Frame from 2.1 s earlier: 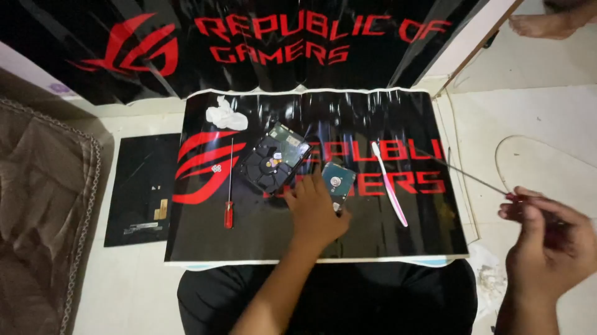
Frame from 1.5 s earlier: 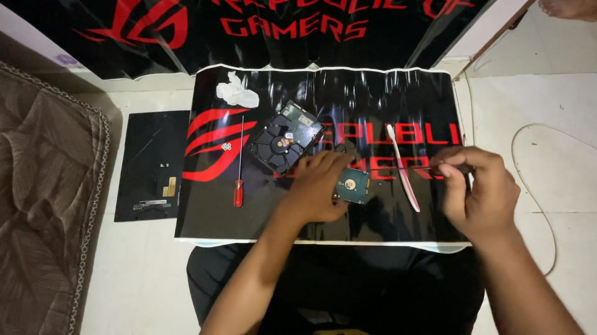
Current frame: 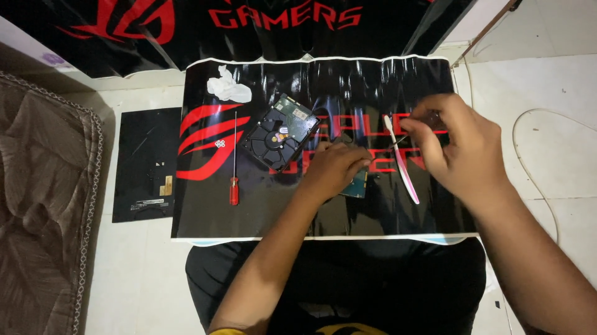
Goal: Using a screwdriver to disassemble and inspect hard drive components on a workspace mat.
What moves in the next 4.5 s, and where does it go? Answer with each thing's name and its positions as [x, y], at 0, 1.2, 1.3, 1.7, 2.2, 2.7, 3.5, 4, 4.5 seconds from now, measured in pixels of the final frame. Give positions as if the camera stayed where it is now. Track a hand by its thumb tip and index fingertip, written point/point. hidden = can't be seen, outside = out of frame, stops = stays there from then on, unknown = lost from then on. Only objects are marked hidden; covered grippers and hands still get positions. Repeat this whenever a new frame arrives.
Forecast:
small teal hard drive: [350, 181] [340, 179] stops
dark-handled long screwdriver: [401, 140] [392, 141] [392, 139] [403, 134] [396, 131] [395, 135] [390, 138] [384, 142] [393, 141]
left hand: [367, 162]/[369, 162] [344, 198]/[341, 154] [343, 198]/[341, 152] [344, 197]/[340, 152] [345, 197]/[340, 152] [344, 197]/[341, 152] stops
right hand: [411, 122]/[422, 110] [411, 107]/[449, 113] [420, 106]/[453, 125] [429, 112]/[450, 125] [419, 119]/[422, 124] [432, 122]/[436, 129] [421, 123]/[434, 138] [414, 133]/[385, 137] [425, 137]/[441, 134]

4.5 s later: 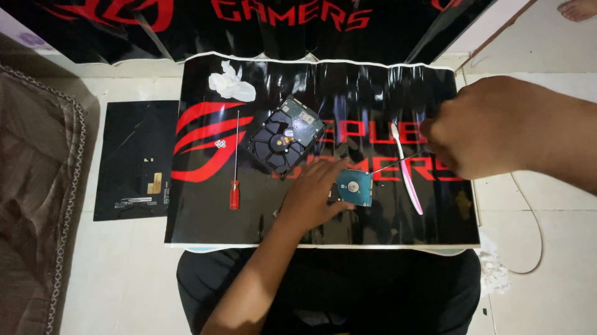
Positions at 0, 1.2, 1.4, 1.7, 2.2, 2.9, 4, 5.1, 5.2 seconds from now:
small teal hard drive: [348, 187] [346, 186] [349, 185] [350, 185] [352, 185] [356, 188] [361, 185] [372, 179] [372, 179]
dark-handled long screwdriver: [413, 154] [409, 155] [412, 155] [413, 151] [418, 146] [431, 146] [438, 145] [438, 137] [435, 137]
left hand: [349, 207]/[350, 161] [348, 208]/[349, 161] [349, 207]/[350, 161] [350, 207]/[352, 163] [353, 206]/[350, 158] [358, 208]/[361, 170] [367, 210]/[369, 155] [425, 157]/[434, 144] [420, 158]/[433, 144]
right hand: [449, 153]/[465, 150] [466, 139]/[432, 140] [453, 142]/[438, 142] [446, 138]/[411, 134] [437, 125]/[429, 119] [454, 112]/[475, 124] [441, 128]/[474, 134] [441, 133]/[474, 128] [432, 130]/[474, 131]

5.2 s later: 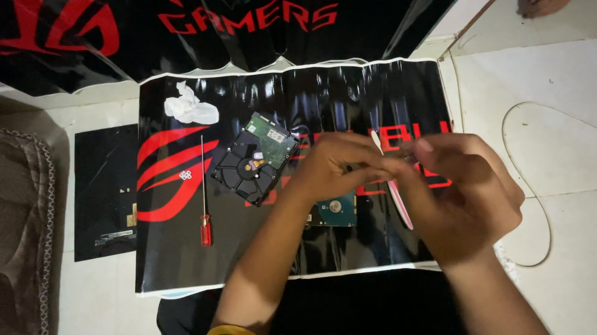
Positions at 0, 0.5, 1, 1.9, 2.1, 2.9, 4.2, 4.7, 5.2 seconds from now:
red-handled screwdriver: [204, 195] [204, 195] [204, 195] [204, 195] [204, 195] [204, 195] [188, 197] [260, 249] [326, 277]
dark-handled long screwdriver: [392, 161] [383, 168] [387, 171] [393, 161] [395, 165] [391, 174] [407, 119] [354, 160] [352, 162]
left hand: [383, 179]/[393, 166] [386, 182]/[387, 172] [377, 201]/[379, 149] [354, 231]/[334, 186] [354, 230]/[333, 187] [354, 234]/[333, 189] [191, 225]/[175, 224] [262, 289]/[264, 279] [334, 310]/[337, 307]
right hand: [384, 156]/[427, 160] [403, 155]/[429, 162] [401, 154]/[429, 160] [403, 161]/[435, 148] [386, 168]/[435, 154] [407, 162]/[445, 175] [432, 118]/[476, 121] [371, 203]/[377, 197] outside

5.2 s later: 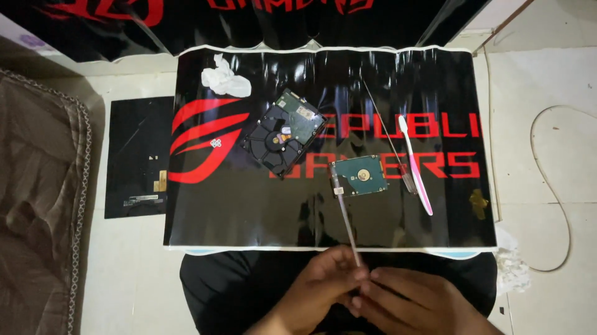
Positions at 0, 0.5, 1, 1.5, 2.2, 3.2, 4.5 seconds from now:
small teal hard drive: [359, 176] [359, 164] [360, 160] [360, 159] [360, 161] [367, 168] [355, 164]
red-handled screwdriver: [352, 244] [435, 194] [429, 176] [429, 176] [428, 175] [397, 180] [411, 187]
left hand: [358, 274]/[360, 272] [386, 193]/[395, 180] [390, 183]/[392, 175] [390, 183]/[396, 175] [386, 182]/[395, 175] [371, 188]/[371, 149] [398, 180]/[414, 169]
right hand: [363, 305]/[359, 300] [446, 188]/[455, 168] [423, 172]/[432, 155] [421, 173]/[435, 157] [425, 179]/[440, 168] [422, 178]/[445, 185] [453, 167]/[414, 157]

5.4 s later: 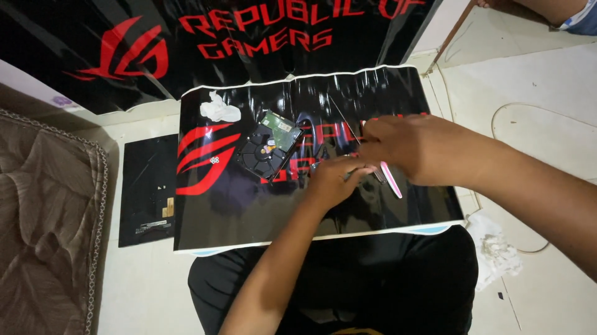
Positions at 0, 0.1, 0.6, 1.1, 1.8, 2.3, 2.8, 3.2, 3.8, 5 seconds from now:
small teal hard drive: hidden hidden hidden hidden [333, 173] [333, 173] [333, 173] [331, 167] [331, 165] [325, 163]
red-handled screwdriver: [362, 163] [363, 162] [365, 160] [369, 158] [376, 163] [383, 155] [380, 150] [373, 160] [361, 151] [363, 152]
pink and white toothbrush: [386, 170] [386, 170] [386, 170] [386, 170] [386, 170] [386, 170] [386, 170] [386, 170] [379, 158] [404, 120]
left hand: [373, 172]/[369, 167] [370, 174]/[368, 167] [368, 168]/[364, 162] [371, 172]/[366, 165] [376, 180]/[359, 172] outside/[452, 308] [393, 262]/[392, 217] [370, 176]/[367, 167] [362, 172]/[360, 167] [353, 179]/[358, 164]
right hand: [375, 157]/[374, 156] [369, 173]/[373, 154] [361, 163]/[377, 141] [370, 156]/[363, 144] [362, 155]/[385, 136] [382, 147]/[400, 138] [392, 144]/[396, 139] [384, 150]/[386, 140] [390, 183]/[392, 173] [348, 169]/[369, 126]

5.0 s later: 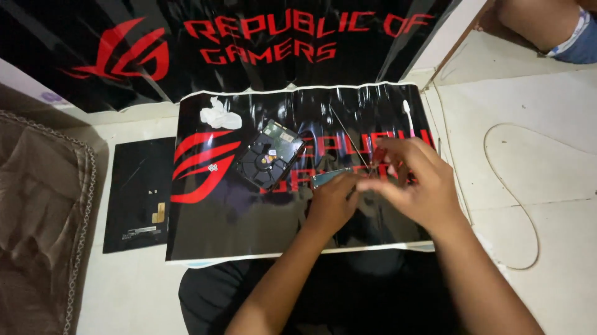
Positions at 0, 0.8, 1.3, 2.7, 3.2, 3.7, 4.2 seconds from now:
small teal hard drive: [330, 178] [331, 180] [328, 180] [328, 191] stops
large black hard drive: [270, 154] [270, 154] [270, 154] [254, 185] [260, 186] [263, 188] [262, 192]
red-handled screwdriver: [371, 170] [381, 183] [383, 181] hidden hidden [420, 172] [452, 200]
left hand: [357, 194]/[362, 179] [355, 196]/[356, 194] [356, 197]/[352, 189] [232, 212]/[232, 211] [265, 201]/[264, 200] [270, 198]/[272, 195] [287, 225]/[240, 194]
right hand: [356, 187]/[379, 144] [391, 162]/[405, 163] [396, 178]/[403, 171] [274, 226]/[257, 148] [319, 200]/[322, 150] [420, 184]/[412, 148] [470, 195]/[495, 193]

